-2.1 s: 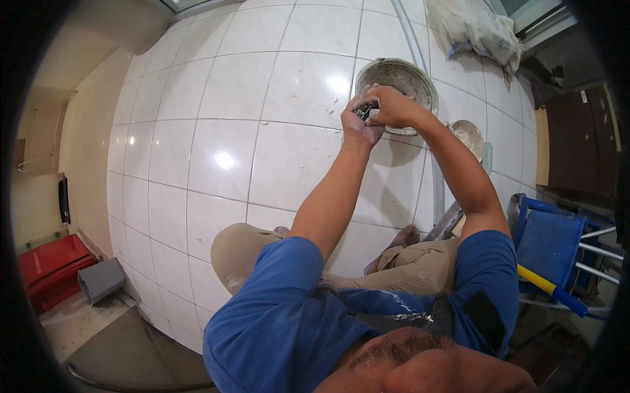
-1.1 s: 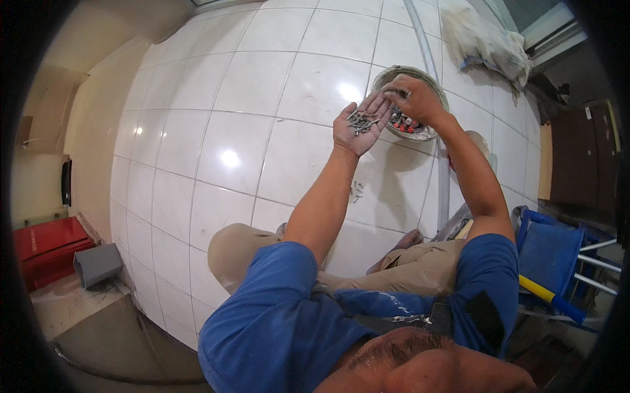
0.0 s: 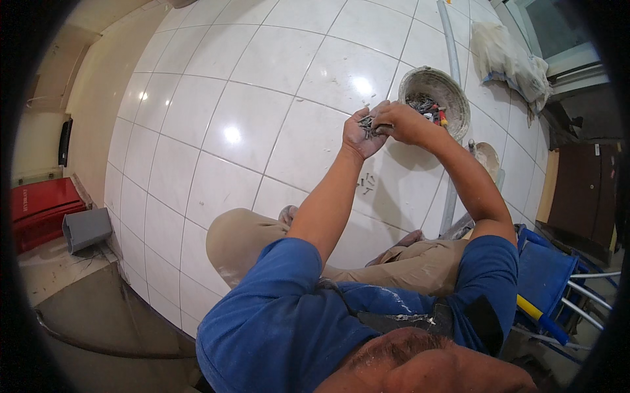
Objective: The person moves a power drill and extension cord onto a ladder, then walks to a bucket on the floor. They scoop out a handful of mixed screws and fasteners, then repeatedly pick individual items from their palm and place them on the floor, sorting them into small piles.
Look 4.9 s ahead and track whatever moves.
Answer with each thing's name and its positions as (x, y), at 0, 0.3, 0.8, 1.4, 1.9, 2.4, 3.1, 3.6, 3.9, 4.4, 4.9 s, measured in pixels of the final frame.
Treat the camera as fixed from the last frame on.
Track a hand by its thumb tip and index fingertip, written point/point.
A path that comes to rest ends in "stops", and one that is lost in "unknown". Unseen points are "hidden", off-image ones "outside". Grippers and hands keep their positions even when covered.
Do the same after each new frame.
handful of mixed screws: (367, 126) (369, 127) (369, 125) (367, 125) (367, 125) (364, 124) (347, 114) (352, 114) (358, 116) stops
left hand: (366, 109)/(388, 102) (367, 110)/(385, 105) (366, 109)/(385, 100) (363, 107)/(382, 99) (363, 107)/(382, 99) (358, 107)/(375, 97) (339, 97)/(354, 85) (345, 98)/(365, 86) (351, 100)/(372, 89) (358, 103)/(380, 93) (352, 101)/(370, 89)
right hand: (384, 130)/(375, 125) (382, 122)/(378, 118) (389, 115)/(385, 116) (408, 111)/(391, 113) (387, 117)/(379, 116) (384, 118)/(376, 106) (380, 142)/(373, 130) (378, 153)/(380, 150) (377, 124)/(372, 115) (378, 126)/(373, 119) (384, 129)/(381, 127)

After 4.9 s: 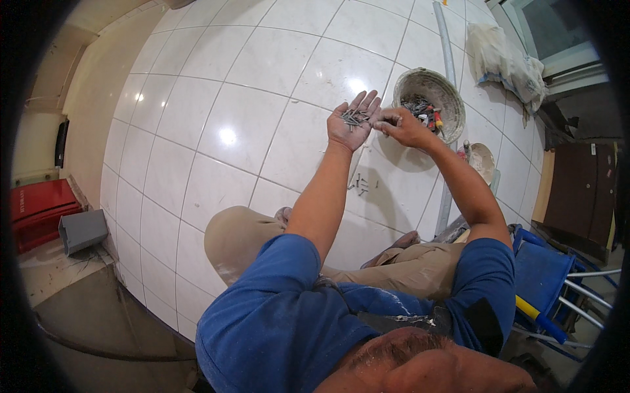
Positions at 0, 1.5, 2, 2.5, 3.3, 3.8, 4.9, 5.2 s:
left hand: (347, 102)/(365, 91) (364, 103)/(375, 103) (359, 104)/(381, 97) (351, 102)/(371, 92) (344, 96)/(365, 87) (361, 102)/(381, 97) (342, 97)/(361, 85) (343, 97)/(365, 86)
right hand: (379, 131)/(376, 128) (376, 120)/(374, 117) (374, 120)/(372, 115) (377, 120)/(373, 117) (401, 120)/(401, 119) (383, 113)/(384, 104) (378, 147)/(376, 143) (376, 159)/(375, 154)

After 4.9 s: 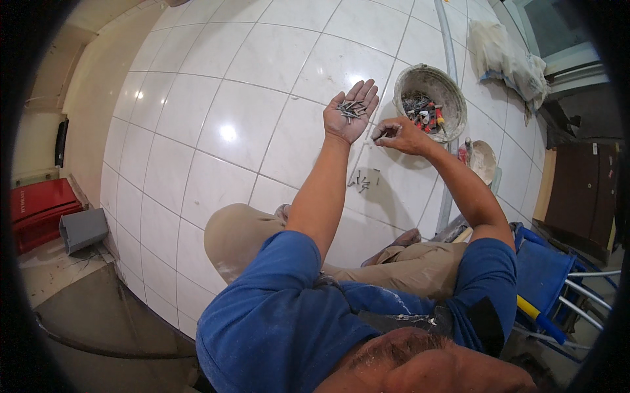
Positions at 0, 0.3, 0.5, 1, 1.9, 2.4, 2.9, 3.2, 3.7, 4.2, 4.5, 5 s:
left hand: (342, 93)/(362, 81) (343, 93)/(365, 82) (343, 94)/(366, 82) (354, 96)/(378, 86) (353, 98)/(378, 89) (340, 96)/(360, 84) (346, 97)/(368, 86) (352, 99)/(374, 90) (345, 96)/(367, 85) (345, 94)/(367, 84) (355, 98)/(379, 90) (354, 98)/(377, 90)
right hand: (379, 144)/(377, 139) (376, 156)/(376, 151) (374, 163)/(375, 157) (369, 117)/(368, 111) (372, 116)/(370, 113) (378, 152)/(374, 146) (374, 120)/(373, 113) (371, 117)/(369, 113) (379, 121)/(374, 119) (379, 143)/(378, 138) (368, 120)/(365, 114) (377, 107)/(374, 111)

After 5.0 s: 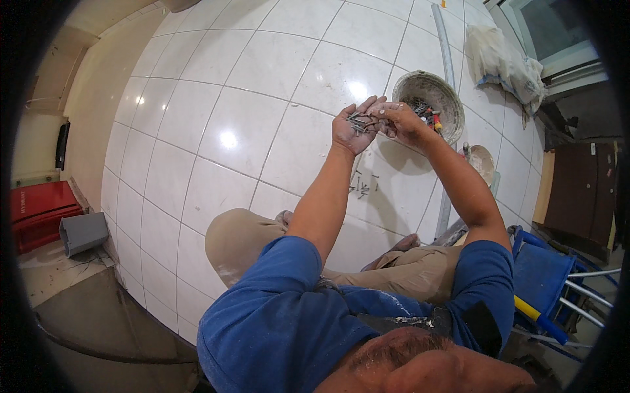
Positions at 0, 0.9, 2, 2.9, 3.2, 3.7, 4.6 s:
handful of mixed screws: (358, 123) (354, 119) (358, 128) (402, 99) hidden hidden hidden
left hand: (353, 105)/(376, 97) (346, 101)/(369, 91) (353, 112)/(374, 103) (406, 84)/(399, 84) (355, 144)/(337, 141) (336, 221)/(335, 219) (320, 147)/(325, 153)
right hand: (375, 113)/(373, 118) (374, 132)/(377, 129) (367, 126)/(367, 125) (388, 178)/(380, 173) (383, 178)/(375, 167) (379, 198)/(364, 182) (360, 195)/(354, 191)

